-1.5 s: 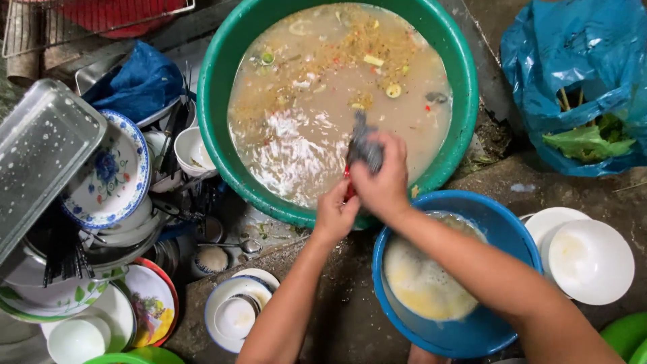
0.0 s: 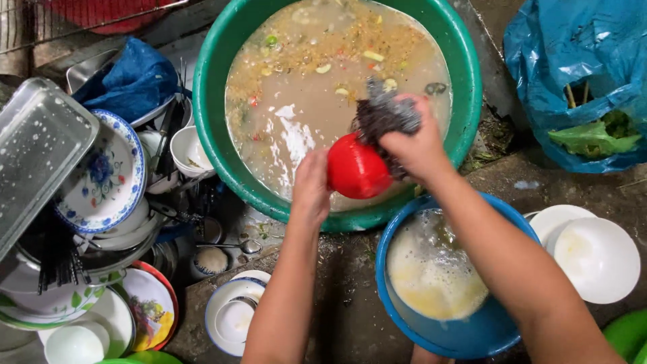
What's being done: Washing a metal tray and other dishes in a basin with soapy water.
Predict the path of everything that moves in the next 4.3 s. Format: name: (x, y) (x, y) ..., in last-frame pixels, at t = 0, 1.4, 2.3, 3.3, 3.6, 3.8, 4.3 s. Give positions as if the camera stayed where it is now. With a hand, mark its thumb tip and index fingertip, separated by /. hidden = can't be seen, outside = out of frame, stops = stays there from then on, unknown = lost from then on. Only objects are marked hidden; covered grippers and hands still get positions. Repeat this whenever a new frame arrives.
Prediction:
red plastic funnel: (358, 167) (335, 170) (333, 187) (350, 156) (337, 175) (332, 177) (343, 183)
dark steel wool scrubber: (386, 119) (378, 146) (333, 196) (365, 168) (372, 177) (444, 241) (442, 257)
left hand: (322, 152)/(330, 145) (293, 168)/(312, 160) (315, 189)/(315, 155) (363, 208)/(329, 153) (336, 194)/(329, 155) (307, 186)/(320, 161) (320, 188)/(330, 161)
right hand: (383, 137)/(395, 102) (376, 148)/(380, 130) (335, 215)/(320, 197) (345, 180)/(354, 166) (379, 189)/(377, 174) (441, 252)/(433, 236) (436, 258)/(426, 225)

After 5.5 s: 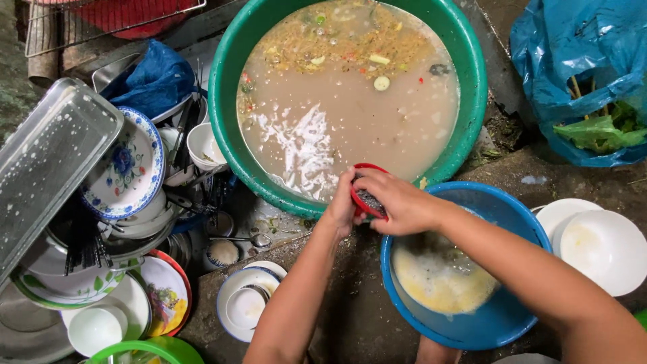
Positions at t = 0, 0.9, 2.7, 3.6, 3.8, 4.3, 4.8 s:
red plastic funnel: (368, 190) (380, 166) (104, 319) hidden hidden (108, 329) (108, 329)
dark steel wool scrubber: (370, 199) (389, 160) (458, 164) (486, 252) stops
left hand: (347, 170)/(373, 184) (390, 187)/(383, 172) (77, 324)/(67, 331) (316, 188)/(303, 165) (305, 173)/(283, 164) (294, 173)/(285, 165) (293, 172)/(285, 166)
right hand: (374, 226)/(356, 189) (383, 168)/(391, 144) (449, 163)/(452, 151) (452, 170)/(452, 168) (416, 120)/(422, 116) (379, 112)/(384, 111) (400, 118)/(405, 121)

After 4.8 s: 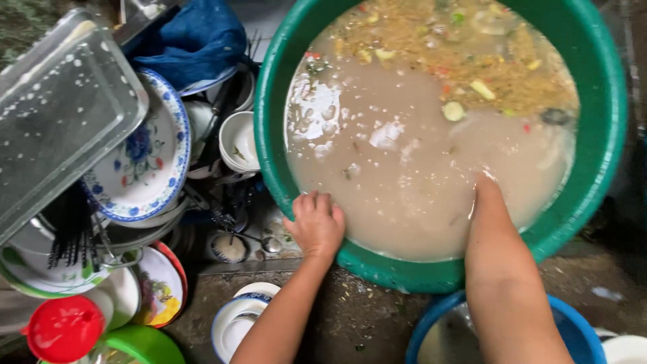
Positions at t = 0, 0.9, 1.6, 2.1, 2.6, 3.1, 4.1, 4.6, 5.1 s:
dark steel wool scrubber: outside outside outside outside (556, 354) (450, 287) (576, 230) outside outside
rectangular metal tray: hidden (556, 110) (587, 220) (505, 226) (490, 218) (558, 270) (542, 302) (586, 336) outside
left hand: (336, 209)/(329, 198) (339, 213)/(331, 205) (431, 267)/(446, 239) (386, 255)/(398, 237) (378, 280)/(384, 238) (437, 322)/(436, 263) (431, 343)/(430, 275) (439, 360)/(442, 294) outside/(437, 303)
right hand: (474, 166)/(476, 169) (617, 104)/outside (600, 329)/(595, 308) outside/(479, 358) (550, 360)/(550, 316) (441, 315)/(488, 299) (573, 274)/outside outside outside

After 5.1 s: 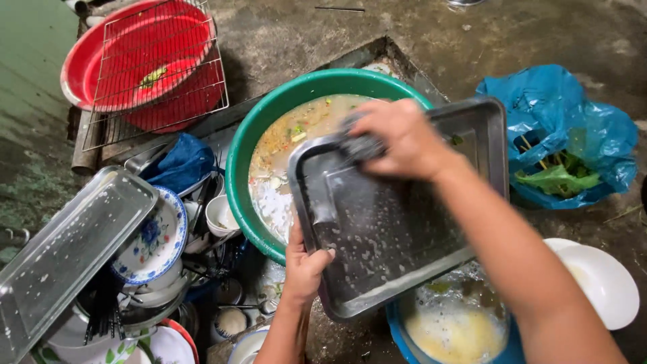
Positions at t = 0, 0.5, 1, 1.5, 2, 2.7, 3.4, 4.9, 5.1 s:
dark steel wool scrubber: (362, 144) (329, 165) (480, 123) (436, 204) (430, 194) (437, 164) (357, 239) (391, 192) (444, 204)
rectangular metal tray: (399, 207) (413, 212) (369, 204) (347, 172) (365, 141) (376, 197) (419, 247) (414, 238) (411, 233)
left hand: (331, 253)/(312, 209) (339, 253)/(324, 207) (304, 254)/(291, 207) (316, 242)/(295, 206) (294, 238)/(283, 200) (271, 220)/(273, 199) (334, 270)/(333, 249) (329, 267)/(324, 260) (328, 266)/(323, 258)
right hand: (362, 163)/(357, 133) (338, 187)/(319, 155) (469, 130)/(494, 85) (438, 187)/(429, 188) (426, 184)/(434, 159) (442, 180)/(424, 147) (373, 269)/(366, 232) (394, 209)/(390, 186) (449, 204)/(459, 186)

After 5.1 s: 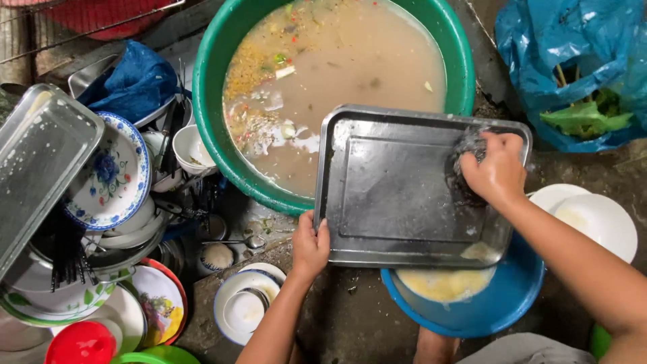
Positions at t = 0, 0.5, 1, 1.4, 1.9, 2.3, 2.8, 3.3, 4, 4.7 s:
dark steel wool scrubber: (468, 162) (407, 159) (368, 226) (322, 130) (496, 117) (400, 101) (343, 97) (411, 67) (358, 117) (364, 103)
rectangular metal tray: (420, 188) (414, 186) (417, 185) (426, 188) (403, 182) (358, 199) (381, 162) (384, 159) (393, 157) (398, 150)
left hand: (323, 222)/(318, 213) (320, 223)/(313, 215) (320, 217)/(312, 211) (321, 222)/(311, 216) (314, 229)/(308, 223) (258, 201)/(250, 186) (309, 215)/(308, 206) (315, 220)/(310, 211) (320, 222)/(312, 209) (326, 222)/(318, 210)
right hand: (468, 156)/(484, 135) (401, 174)/(405, 143) (381, 253)/(362, 225) (333, 165)/(315, 125) (490, 122)/(497, 86) (414, 113)/(386, 93) (340, 125)/(325, 85) (402, 85)/(402, 50) (351, 136)/(339, 110) (355, 120)/(356, 93)

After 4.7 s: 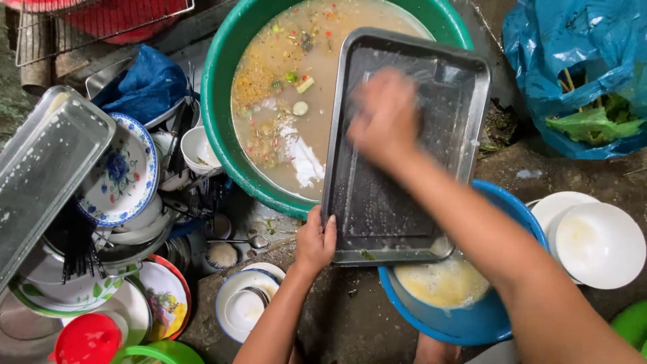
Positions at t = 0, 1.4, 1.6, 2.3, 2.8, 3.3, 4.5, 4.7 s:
dark steel wool scrubber: (370, 101) (403, 82) (430, 110) (417, 131) (479, 193) (519, 233) (426, 200) (423, 178)
rectangular metal tray: (404, 149) (385, 159) (384, 161) (360, 81) (370, 128) (358, 143) (368, 154) (364, 155)
left hand: (332, 219)/(324, 207) (324, 224)/(318, 215) (324, 222)/(319, 218) (271, 183)/(272, 163) (222, 183)/(256, 168) (247, 191)/(264, 185) (273, 203)/(288, 194) (275, 203)/(288, 194)
right hand: (362, 117)/(362, 91) (392, 95)/(410, 66) (418, 123)/(435, 99) (411, 149)/(424, 121) (487, 136)/(457, 134) (507, 195)/(497, 203) (425, 221)/(427, 198) (419, 203)/(424, 180)

